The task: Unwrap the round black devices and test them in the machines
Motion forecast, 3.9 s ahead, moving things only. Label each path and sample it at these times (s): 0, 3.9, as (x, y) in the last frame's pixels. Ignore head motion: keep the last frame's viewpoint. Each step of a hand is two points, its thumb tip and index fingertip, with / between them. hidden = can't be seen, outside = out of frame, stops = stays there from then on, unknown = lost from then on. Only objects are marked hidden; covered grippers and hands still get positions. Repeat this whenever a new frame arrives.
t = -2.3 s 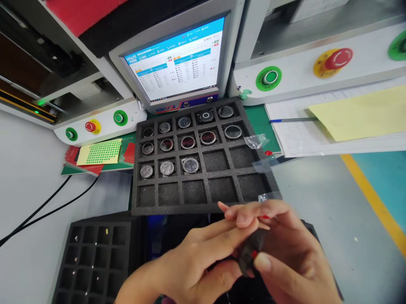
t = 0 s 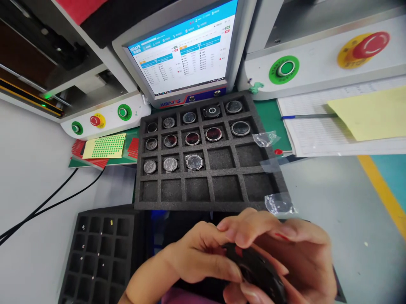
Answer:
round black device: (255, 272) (168, 122)
round black device: (212, 111) (211, 211)
left hand: (250, 286)/(282, 284) (217, 206)/(216, 199)
right hand: (252, 279)/(284, 234) (235, 242)/(235, 254)

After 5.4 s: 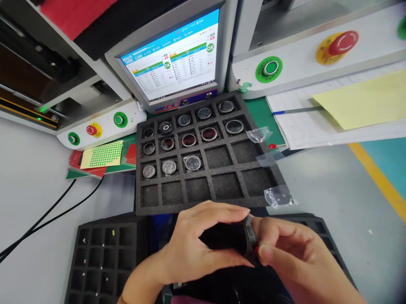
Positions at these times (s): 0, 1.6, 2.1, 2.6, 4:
round black device: (250, 240) (264, 243) (259, 238) (296, 232) (271, 280)
left hand: (261, 274)/(254, 218) (275, 254)/(272, 235) (255, 245)/(273, 227) unknown
right hand: (251, 252)/(266, 265) (248, 242)/(247, 223) (244, 235)/(271, 239) (283, 240)/(298, 230) unknown

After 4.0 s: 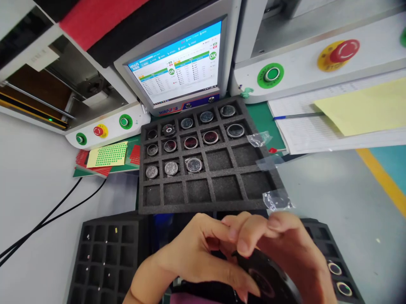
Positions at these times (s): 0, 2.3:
round black device: (263, 274) (254, 268)
left hand: outside/(249, 284) (263, 278)/(239, 273)

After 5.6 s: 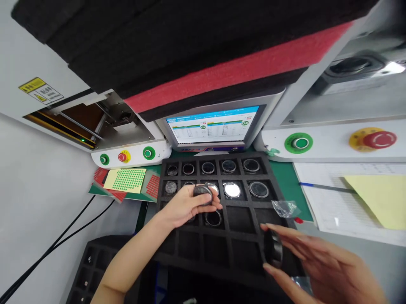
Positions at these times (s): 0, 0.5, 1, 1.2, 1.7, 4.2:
round black device: (203, 194) (183, 216) (159, 219) (157, 218) (154, 212) (192, 178)
round black device: (273, 248) (247, 243) (197, 245) (168, 242) (190, 247) (220, 177)
round black device: hidden (123, 117) (123, 117) (123, 117) (123, 117) (183, 195)
left hand: (217, 195)/(216, 195) (180, 197)/(198, 226) (162, 204)/(179, 228) (160, 210)/(175, 230) (163, 203)/(175, 225) (185, 207)/(188, 196)
right hand: (270, 262)/(296, 242) (253, 260)/(273, 228) (226, 266)/(207, 213) (185, 261)/(197, 218) (209, 264)/(210, 243) unknown

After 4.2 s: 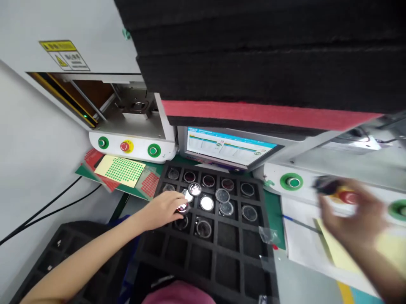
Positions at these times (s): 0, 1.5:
round black device: (183, 203) (190, 188)
left hand: (181, 215)/(188, 205) (188, 196)/(195, 184)

